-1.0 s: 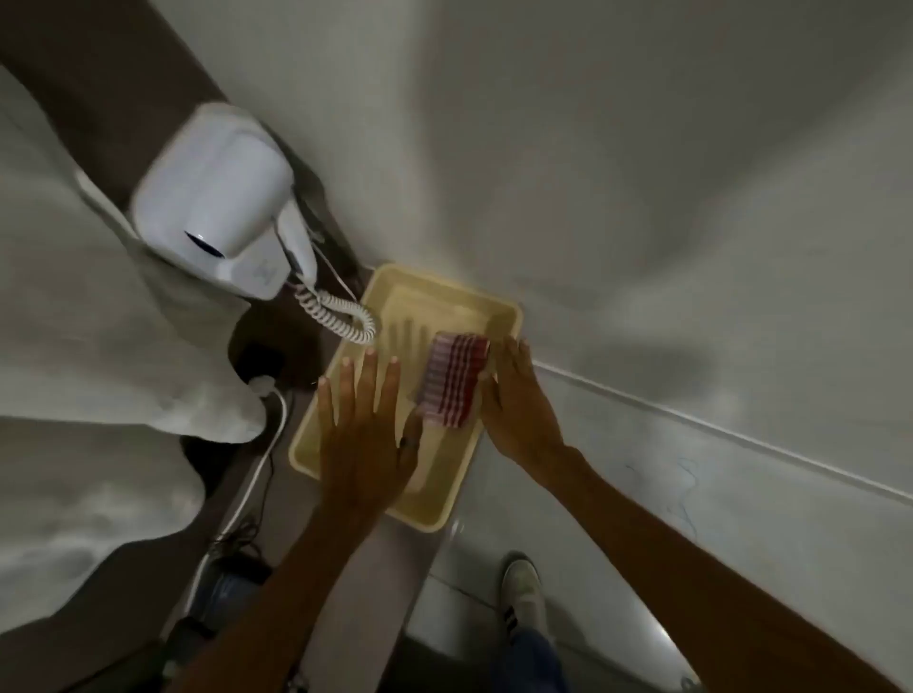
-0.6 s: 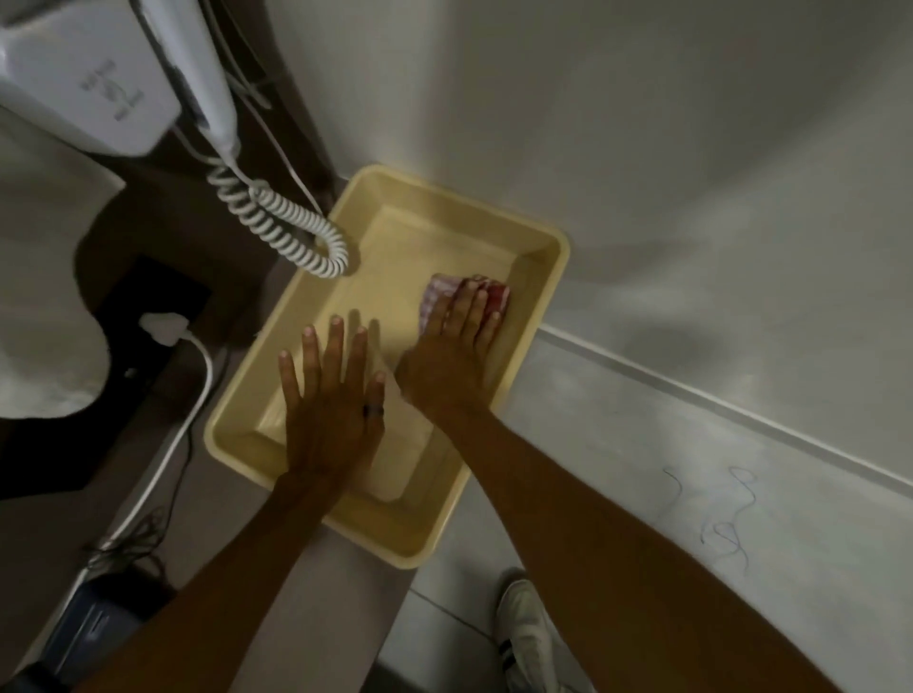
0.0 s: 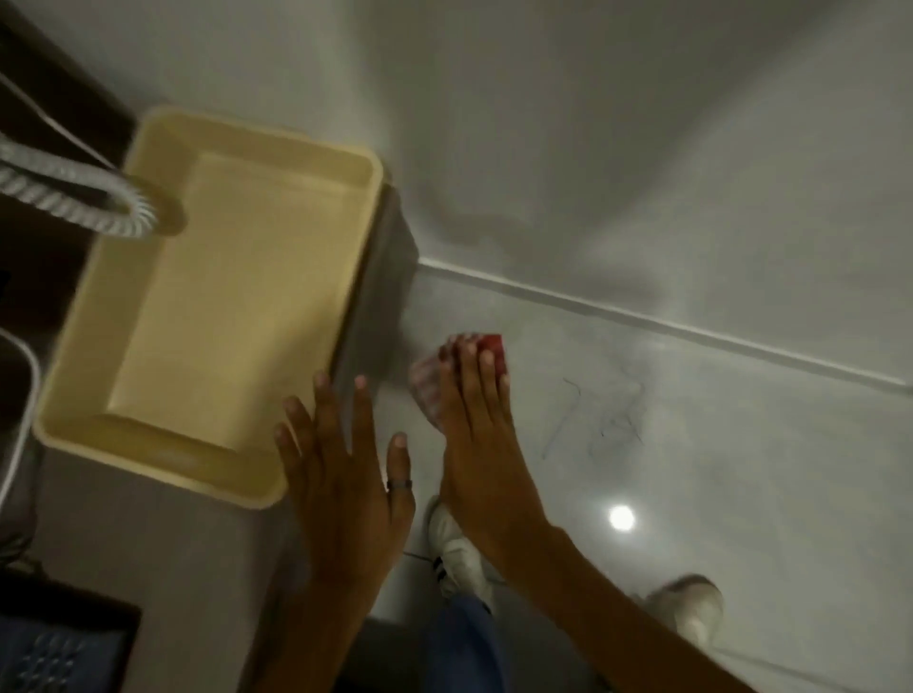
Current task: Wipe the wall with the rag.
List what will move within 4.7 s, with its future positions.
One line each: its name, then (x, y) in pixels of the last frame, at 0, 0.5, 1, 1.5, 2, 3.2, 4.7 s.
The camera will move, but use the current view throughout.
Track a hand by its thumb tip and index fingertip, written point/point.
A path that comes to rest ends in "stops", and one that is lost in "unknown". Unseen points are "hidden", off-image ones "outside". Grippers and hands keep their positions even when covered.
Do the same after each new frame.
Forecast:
red and white checkered rag: (456, 374) (655, 511) (643, 457) (643, 438) (607, 425) (604, 378) (582, 397)
left hand: (396, 433)/(347, 377) (549, 495)/(530, 447) (535, 414)/(522, 384) stops
right hand: (462, 442)/(458, 362) (652, 552)/(659, 494) (628, 476)/(639, 444) (625, 453)/(638, 424) (592, 445)/(600, 414) (589, 392)/(601, 361) (567, 418)/(574, 387)

